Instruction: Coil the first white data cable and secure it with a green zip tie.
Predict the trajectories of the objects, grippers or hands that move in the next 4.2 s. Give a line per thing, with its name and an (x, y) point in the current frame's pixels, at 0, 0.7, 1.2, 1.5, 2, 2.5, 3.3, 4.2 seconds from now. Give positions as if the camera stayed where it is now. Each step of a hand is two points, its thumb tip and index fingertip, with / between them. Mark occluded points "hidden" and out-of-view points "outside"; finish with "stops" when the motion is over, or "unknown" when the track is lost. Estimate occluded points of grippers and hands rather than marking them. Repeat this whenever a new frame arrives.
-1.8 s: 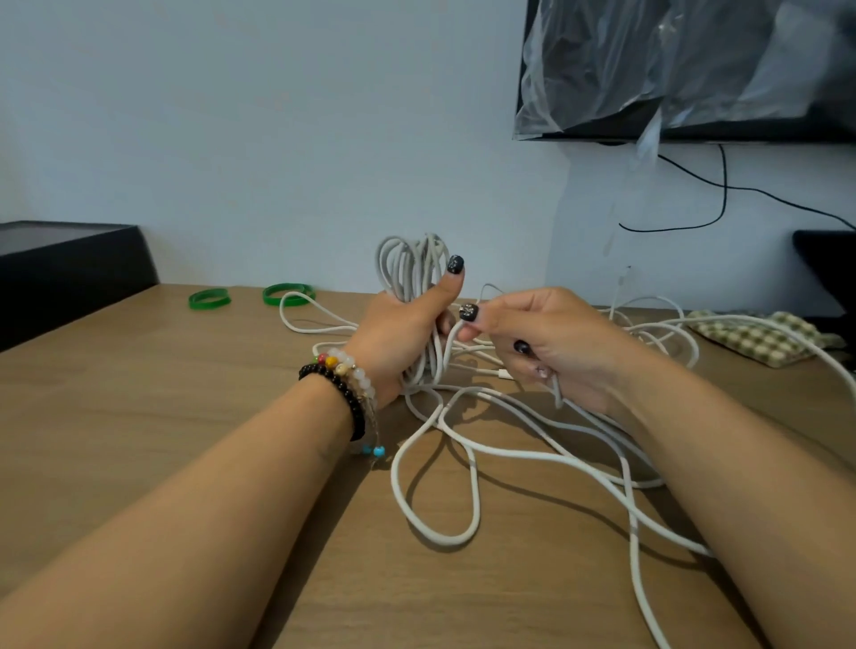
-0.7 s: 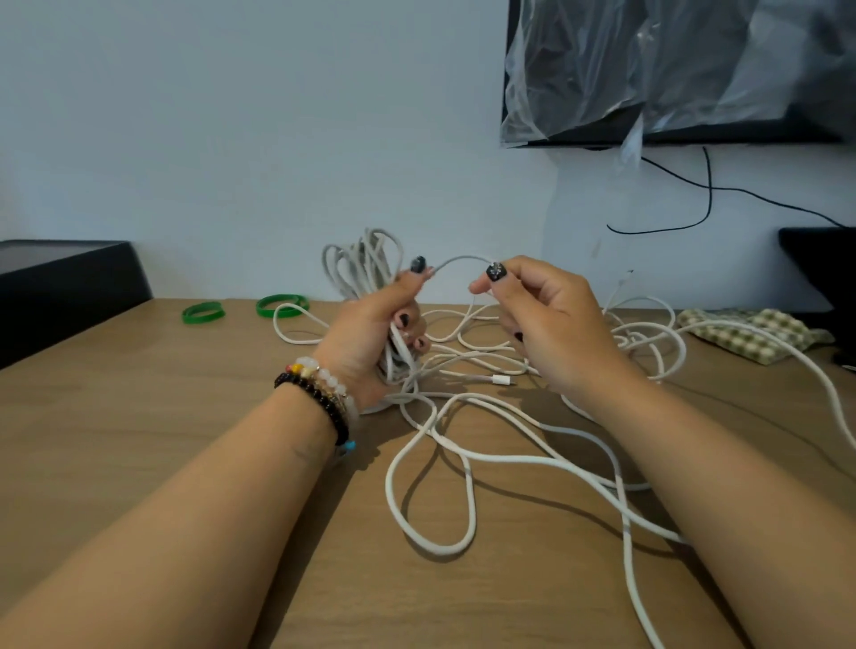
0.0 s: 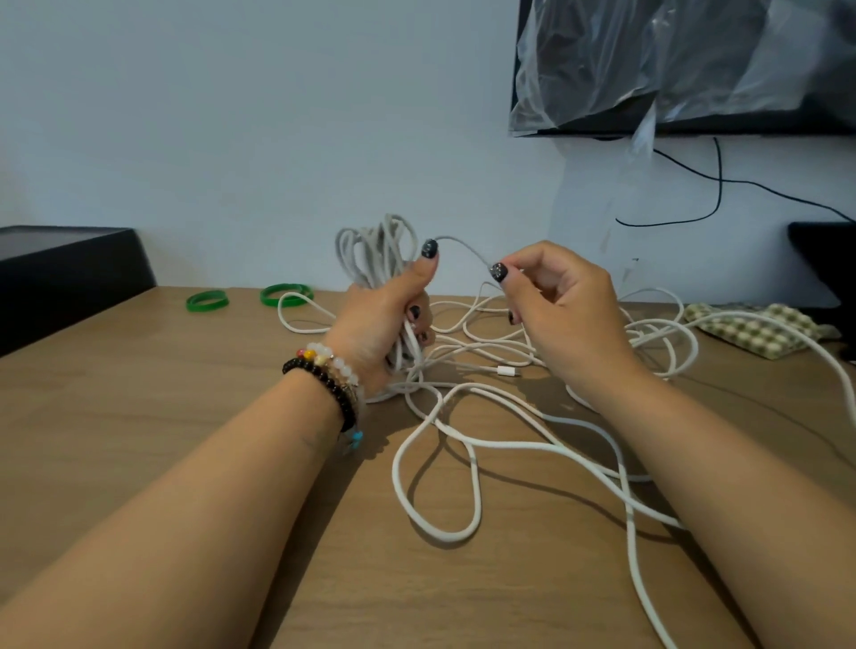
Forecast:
white data cable: (381, 261) (363, 258) (390, 260) (353, 255) (366, 284) (344, 247) (426, 278) (390, 261)
left hand: (438, 255)/(418, 287) (407, 240)/(417, 275) (438, 247)/(452, 290) (393, 227)/(400, 264) (329, 202)/(360, 239) (386, 198)/(401, 260) (484, 274)/(461, 328) (430, 280)/(422, 295)
right hand: (500, 267)/(495, 271) (464, 313)/(461, 335) (455, 320)/(450, 345) (462, 311)/(449, 335) (451, 328)/(444, 363) (422, 402)/(442, 430) (451, 334)/(462, 329) (505, 280)/(500, 297)

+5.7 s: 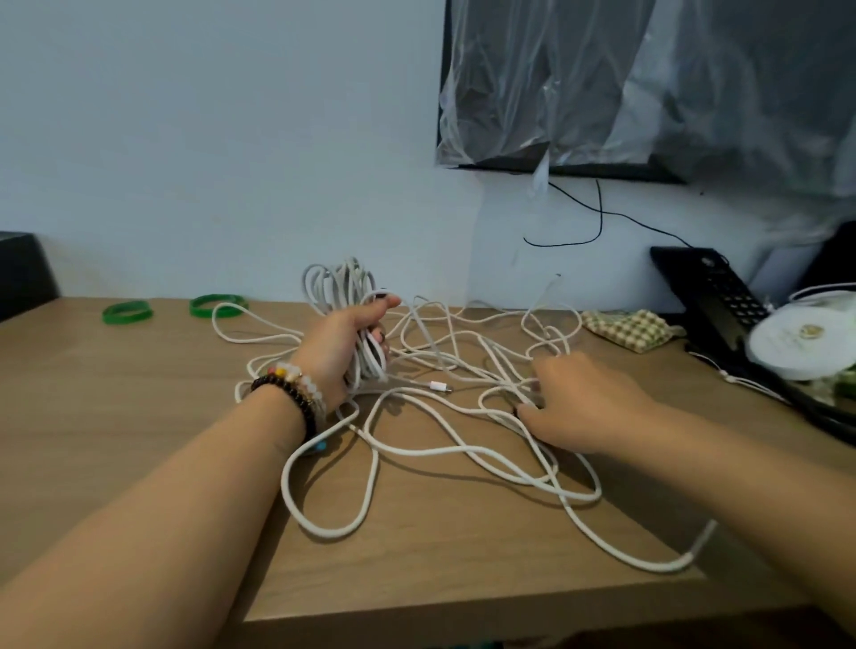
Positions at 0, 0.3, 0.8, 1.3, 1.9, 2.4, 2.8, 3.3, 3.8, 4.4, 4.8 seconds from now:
white data cable: (348, 294) (336, 288) (324, 284) (312, 271) (324, 334) (203, 352) (219, 384) (272, 377) (301, 354) (316, 318) (327, 315)
white data cable: (358, 415) (358, 415) (358, 415) (364, 385) (406, 364) (395, 373) stops
left hand: (383, 304)/(400, 304) (376, 298)/(393, 293) (364, 287)/(379, 282) (355, 271)/(371, 269) (374, 340)/(384, 357) (177, 253)/(204, 257) (231, 306)/(256, 303) (293, 329)/(320, 317) (348, 356)/(367, 357) (359, 322)/(366, 338) (378, 324)/(372, 337)
right hand: (513, 402)/(538, 393) (515, 312)/(524, 325) (467, 257)/(471, 277) (337, 457)/(375, 356) (430, 383)/(449, 323) (469, 373)/(456, 380) (485, 136)/(465, 155) (498, 248)/(494, 266) (586, 368)/(608, 380) (452, 342)/(436, 373) (433, 305)/(423, 316)

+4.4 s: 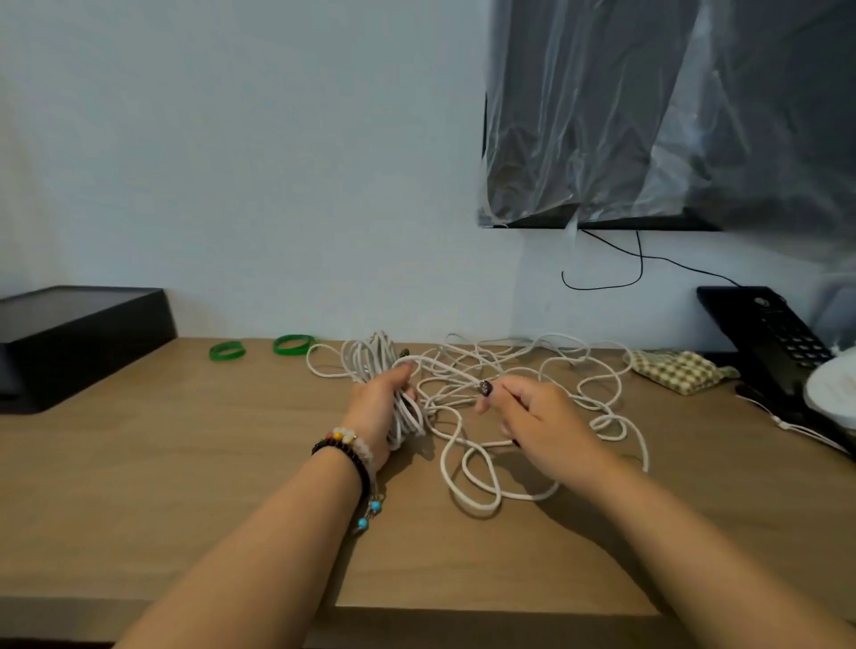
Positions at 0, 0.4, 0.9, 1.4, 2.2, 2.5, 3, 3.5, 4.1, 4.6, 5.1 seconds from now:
white data cable: (377, 364) (385, 360) (400, 360) (374, 351) (347, 346) (368, 365) (390, 341) (462, 391) (480, 387) (388, 367) (383, 366)
left hand: (412, 365)/(417, 380) (427, 367)/(422, 379) (444, 364)/(442, 381) (420, 350)/(420, 367) (381, 325)/(380, 352) (368, 311)/(374, 339) (438, 353)/(425, 365) (474, 410)/(472, 373) (481, 401)/(467, 379) (385, 320)/(395, 342) (385, 314)/(394, 334)
right hand: (489, 387)/(475, 413) (474, 352)/(466, 361) (444, 385)/(437, 408) (446, 383)/(437, 403) (437, 391)/(428, 403) (464, 369)/(459, 376) (465, 370)/(461, 377) (453, 353)/(477, 373) (492, 348)/(501, 384) (440, 384)/(435, 402) (456, 380)/(457, 399)

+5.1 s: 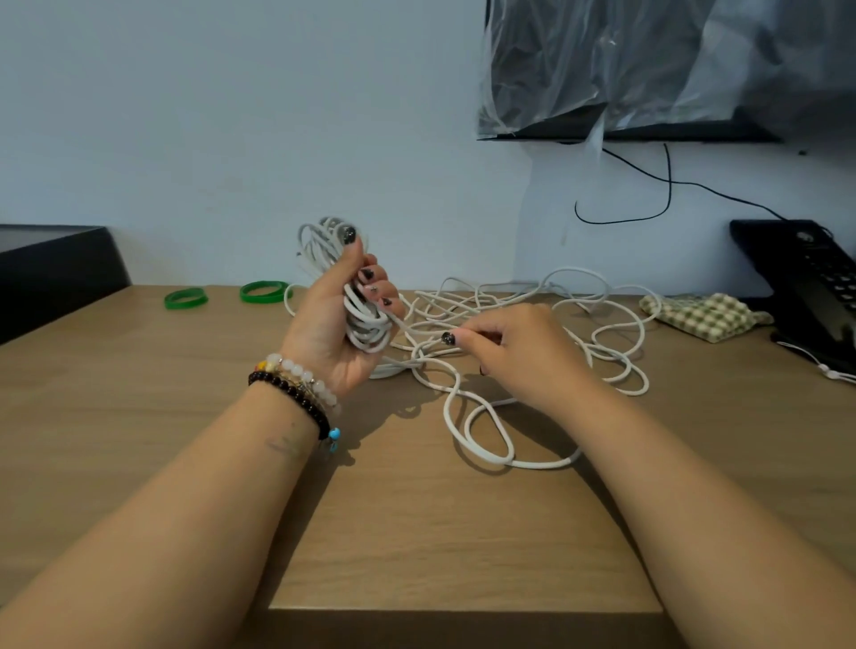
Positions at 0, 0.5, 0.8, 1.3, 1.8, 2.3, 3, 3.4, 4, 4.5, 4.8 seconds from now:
white data cable: (358, 305) (381, 277) (415, 286) (417, 293) (371, 271) (408, 287) (404, 288) (356, 269) (350, 264) (387, 277) (401, 283)
left hand: (360, 238)/(370, 263) (418, 274)/(441, 294) (444, 299)/(447, 317) (444, 311)/(446, 316) (406, 279)/(407, 298) (447, 305)/(449, 322) (447, 310)/(450, 324) (410, 279)/(403, 291) (405, 274)/(418, 278) (437, 299)/(442, 310) (447, 305)/(445, 314)
right hand: (451, 323)/(452, 347) (456, 313)/(443, 305) (453, 325)/(444, 328) (473, 317)/(462, 316) (486, 298)/(474, 301) (481, 294)/(467, 283) (463, 314)/(451, 315) (475, 302)/(451, 323) (453, 322)/(437, 341) (446, 334)/(433, 343) (450, 325)/(439, 340)

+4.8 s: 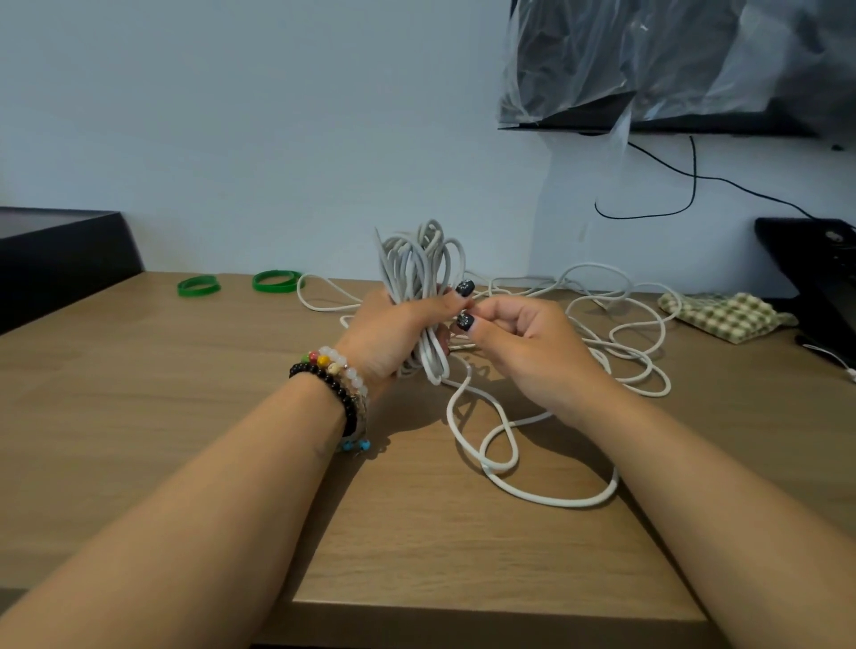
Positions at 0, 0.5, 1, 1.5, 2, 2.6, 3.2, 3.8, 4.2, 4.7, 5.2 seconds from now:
white data cable: (419, 274) (368, 254) (362, 279) (361, 278) (335, 243) (419, 278) (446, 304) (409, 271) (334, 284) (402, 269) (407, 273)
left hand: (466, 298)/(463, 307) (421, 250)/(422, 272) (360, 206)/(370, 247) (358, 198)/(358, 240) (393, 226)/(378, 262) (466, 285)/(457, 312) (503, 331)/(491, 344) (463, 288)/(438, 308) (345, 225)/(339, 253) (452, 285)/(437, 297) (462, 281)/(438, 304)
right hand: (467, 319)/(456, 334) (455, 325)/(444, 348) (462, 314)/(449, 345) (498, 289)/(497, 307) (460, 364)/(458, 382) (489, 298)/(481, 318) (487, 305)/(478, 294) (497, 298)/(496, 277) (510, 319)/(510, 338) (489, 307)/(472, 308) (495, 294)/(479, 294)

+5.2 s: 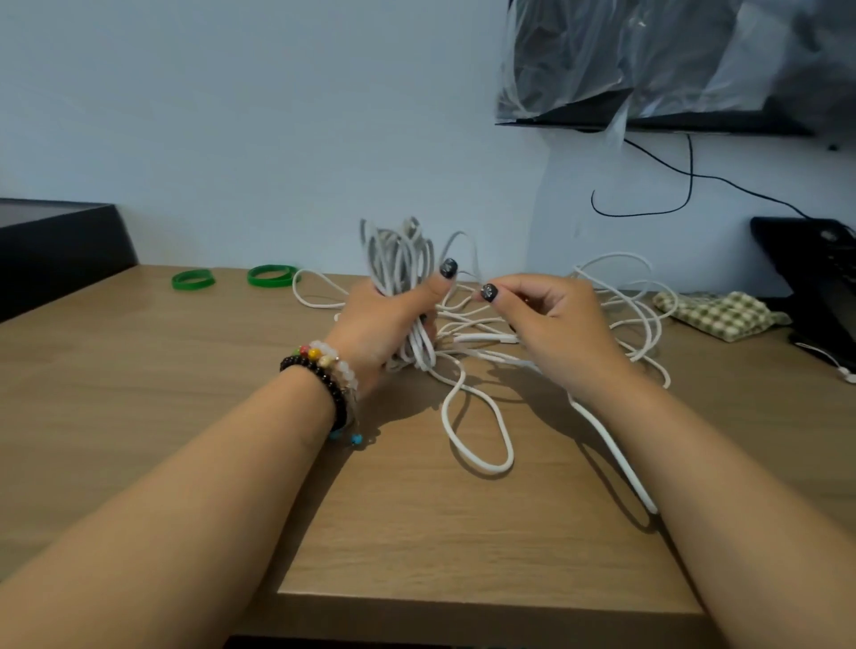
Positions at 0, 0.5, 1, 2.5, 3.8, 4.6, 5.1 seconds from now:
white data cable: (401, 268) (409, 273) (378, 285) (396, 269) (429, 296) (306, 251) (416, 284)
left hand: (456, 276)/(432, 299) (449, 287)/(446, 301) (382, 227)/(402, 252) (443, 270)/(434, 294) (468, 342)/(467, 348) (366, 247)/(358, 257) (475, 299)/(453, 316)
right hand: (490, 290)/(473, 290) (459, 320)/(447, 336) (459, 315)/(437, 318) (461, 322)/(455, 311) (472, 302)/(481, 299) (487, 310)/(482, 315) (482, 298)/(461, 299)

